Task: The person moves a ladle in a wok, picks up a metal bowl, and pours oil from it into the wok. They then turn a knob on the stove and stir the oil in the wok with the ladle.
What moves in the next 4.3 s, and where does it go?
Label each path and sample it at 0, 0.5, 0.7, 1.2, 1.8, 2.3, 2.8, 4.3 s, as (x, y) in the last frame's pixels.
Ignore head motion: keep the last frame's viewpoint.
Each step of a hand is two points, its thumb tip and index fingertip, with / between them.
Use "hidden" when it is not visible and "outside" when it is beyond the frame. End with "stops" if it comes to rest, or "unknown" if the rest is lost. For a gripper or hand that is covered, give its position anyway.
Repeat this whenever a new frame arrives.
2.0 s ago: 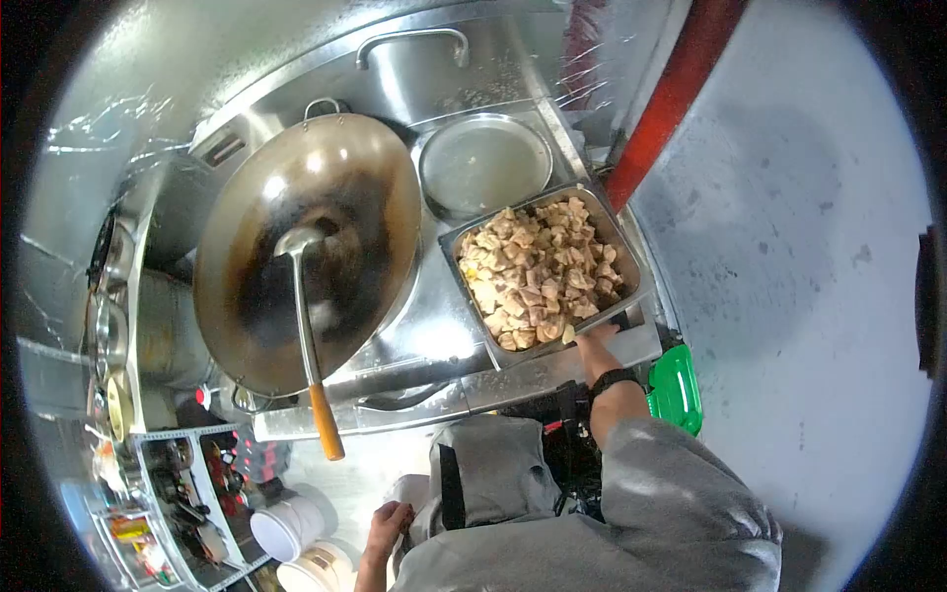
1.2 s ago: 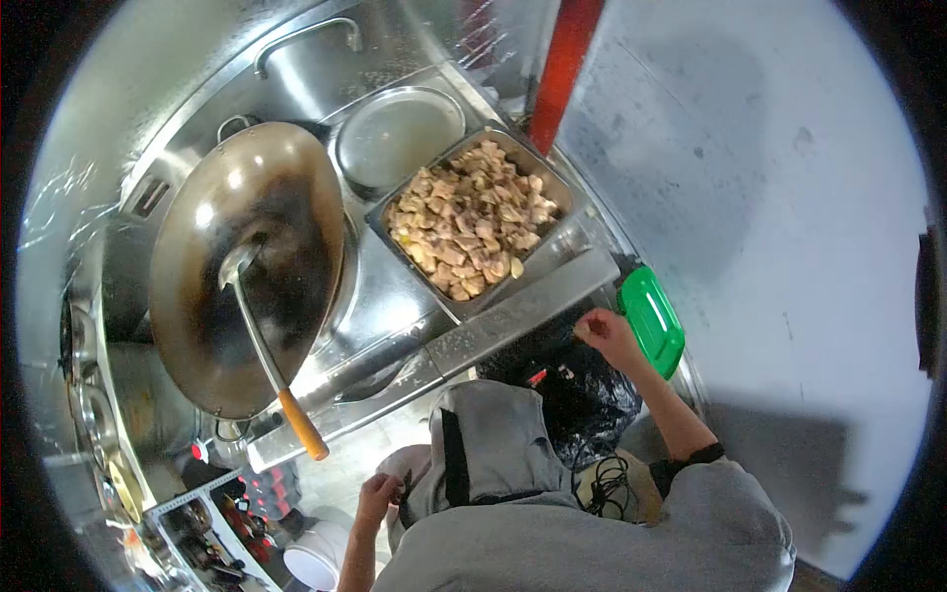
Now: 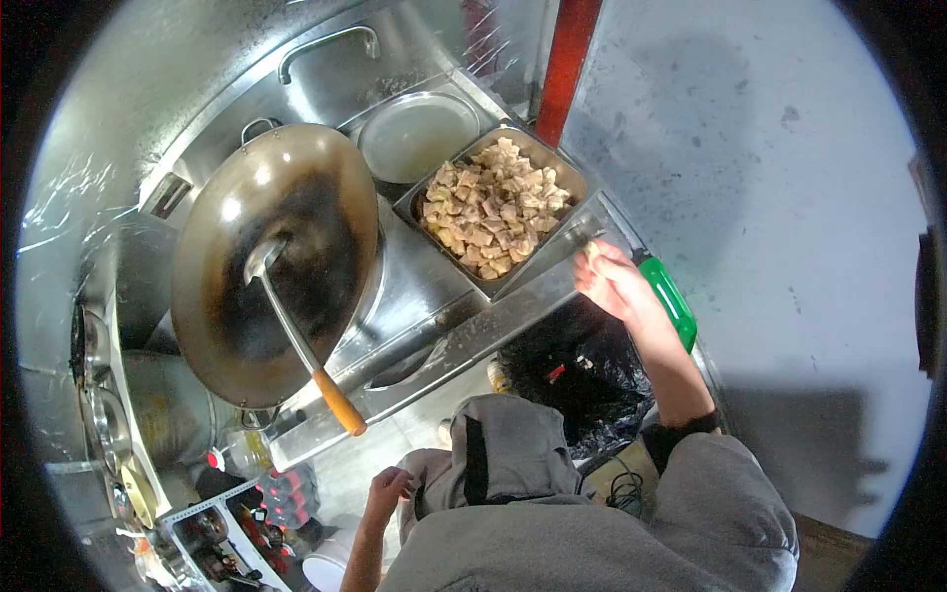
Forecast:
left hand: (405, 472)/(412, 479) (407, 457)/(412, 464) (398, 477)/(399, 478) (378, 558)/(377, 557) (384, 588)/(386, 588) (206, 583)/(206, 578) (126, 526)/(126, 520) (103, 467)/(105, 463)
right hand: (597, 261)/(597, 259) (618, 379)/(623, 369) (590, 376)/(593, 366) (436, 486)/(435, 474) (313, 571)/(308, 559) (122, 532)/(127, 528) (99, 401)/(107, 408) (103, 388)/(112, 392)

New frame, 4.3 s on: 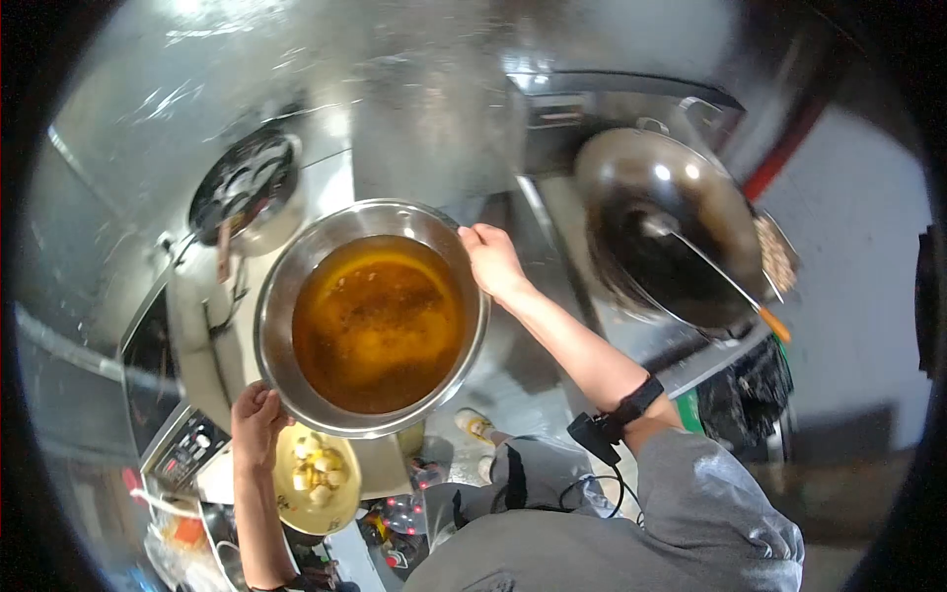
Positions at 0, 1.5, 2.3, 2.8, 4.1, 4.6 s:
stainless steel oil bowl: (373, 318) (744, 248) (718, 234) (715, 234) (733, 229) (740, 231)
left hand: (276, 388)/(284, 380) (747, 299)/(744, 299) (718, 290)/(713, 291) (719, 290)/(714, 294) (740, 285)/(735, 287) (745, 288)/(739, 288)
right hand: (466, 226)/(470, 245) (769, 190)/(765, 197) (739, 168)/(741, 178) (731, 166)/(735, 174) (746, 157)/(743, 156) (755, 158)/(754, 163)

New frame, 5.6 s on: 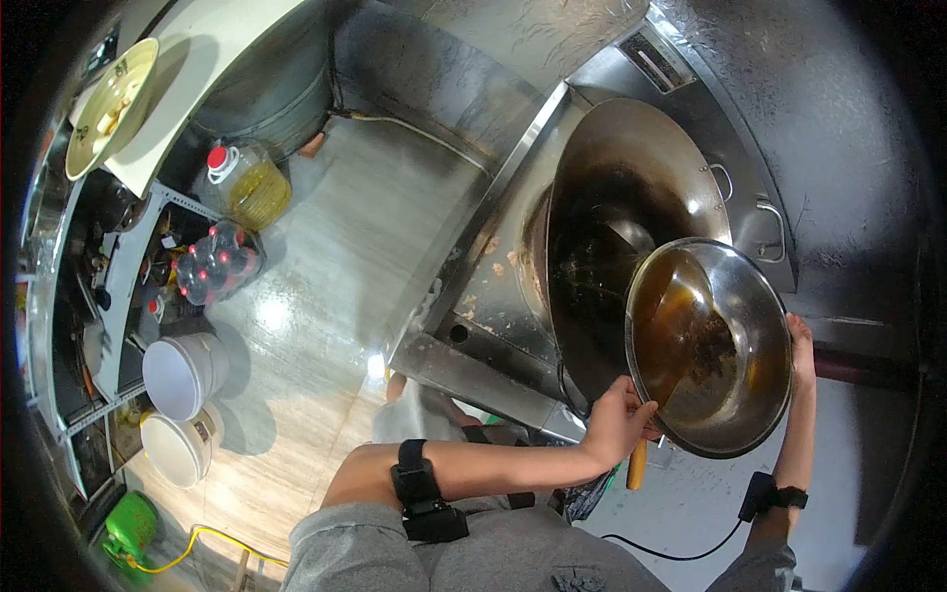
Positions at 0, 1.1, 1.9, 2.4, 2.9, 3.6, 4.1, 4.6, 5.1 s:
stainless steel oil bowl: (709, 348) (723, 333) (821, 338) (808, 358) (791, 363) (759, 365) (730, 344) (712, 333) (707, 324)
left hand: (655, 402)/(648, 399) (681, 309)/(678, 299) (857, 305)/(852, 306) (822, 343)/(822, 347) (793, 363)/(794, 364) (715, 389)/(715, 389) (666, 378)/(661, 374) (648, 370)/(641, 373) (643, 365)/(638, 367)
right hand: (790, 314)/(783, 320) (767, 330)/(754, 332) (831, 343)/(824, 339) (818, 360)/(812, 357) (807, 359)/(800, 359) (801, 348)/(794, 347) (795, 323)/(786, 325) (790, 306)/(783, 312) (790, 294)/(784, 302)

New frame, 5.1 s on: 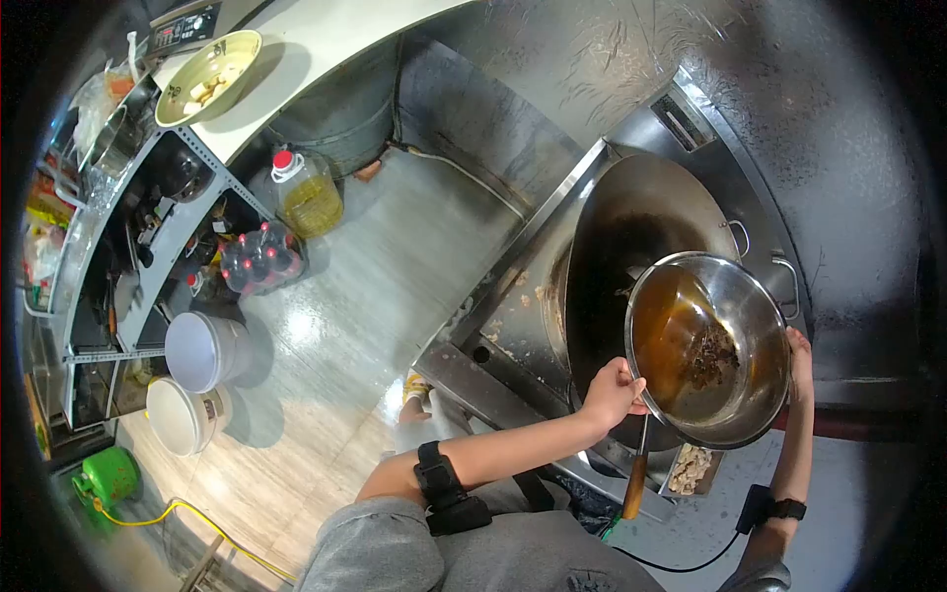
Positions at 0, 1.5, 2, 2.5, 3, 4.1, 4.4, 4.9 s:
stainless steel oil bowl: (707, 349) (716, 359) (722, 367) (743, 395) (733, 413) (535, 93) (393, 22) (350, 4)
left hand: (644, 378)/(639, 379) (662, 383)/(656, 384) (679, 395)/(669, 394) (712, 414)/(702, 410) (707, 428)/(699, 422) outside outside outside
right hand: (790, 327)/(784, 335) (793, 346)/(782, 353) (787, 368)/(775, 370) (793, 403)/(781, 398) (786, 427)/(776, 422) (686, 120)/(664, 118) (517, 11)/(507, 17) outside

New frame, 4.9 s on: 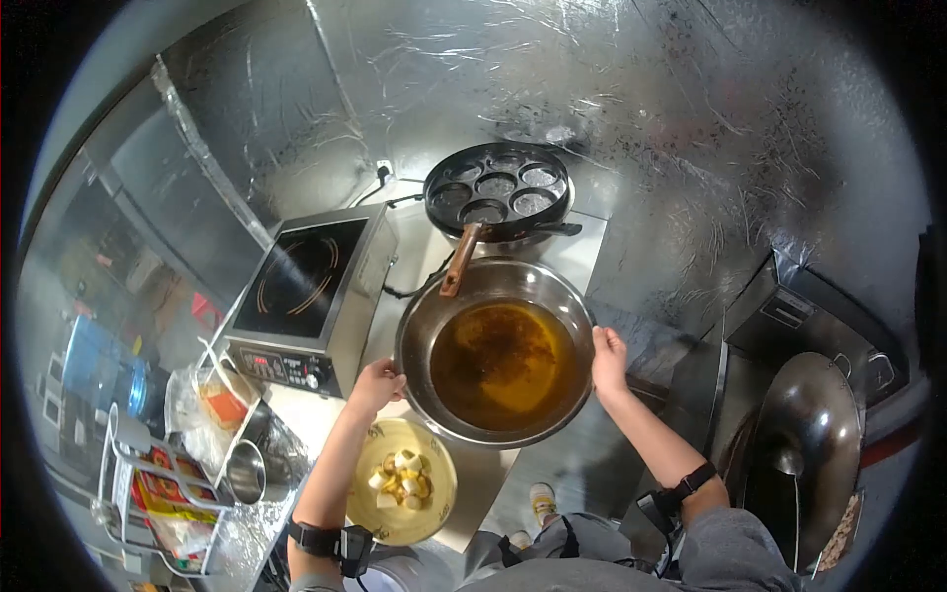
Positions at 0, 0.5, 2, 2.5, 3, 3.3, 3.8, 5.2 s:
stainless steel oil bowl: (497, 352) (465, 337) stops
left hand: (404, 376)/(405, 371) (361, 357)/(357, 342) outside outside outside outside outside unknown
right hand: (597, 326)/(597, 346) (558, 322)/(547, 339) outside outside (695, 590)/(695, 591) (697, 591)/outside (696, 591)/outside unknown

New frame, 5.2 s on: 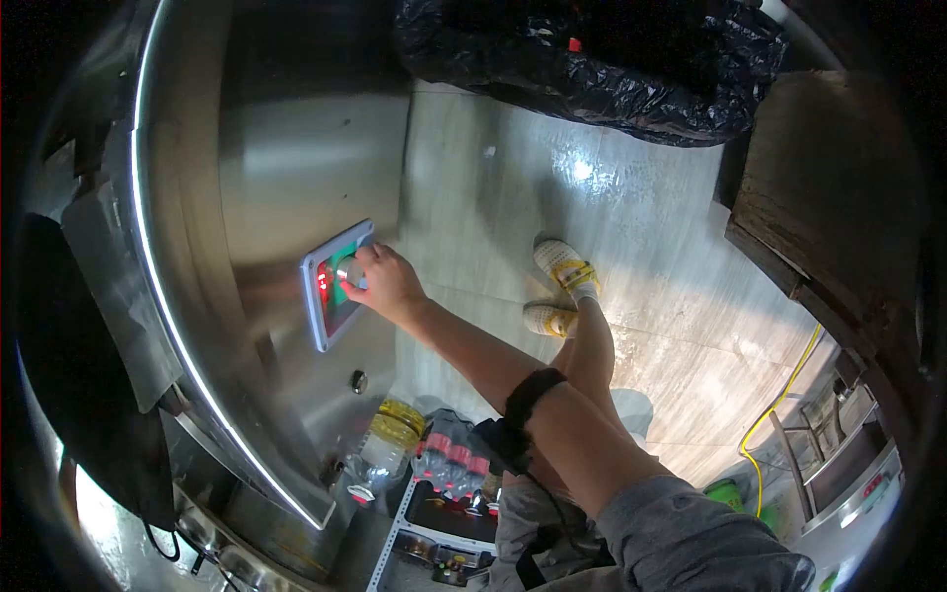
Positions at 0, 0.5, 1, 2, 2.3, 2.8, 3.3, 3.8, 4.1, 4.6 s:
large metal wok: (89, 370) (89, 370) (89, 370) (89, 370) (89, 370) (88, 378) (83, 382) (87, 393) (81, 383) (83, 380)
metal ladle with wooden handle: (77, 444) (77, 444) (77, 444) (77, 444) (77, 444) (77, 444) (49, 412) hidden hidden hidden

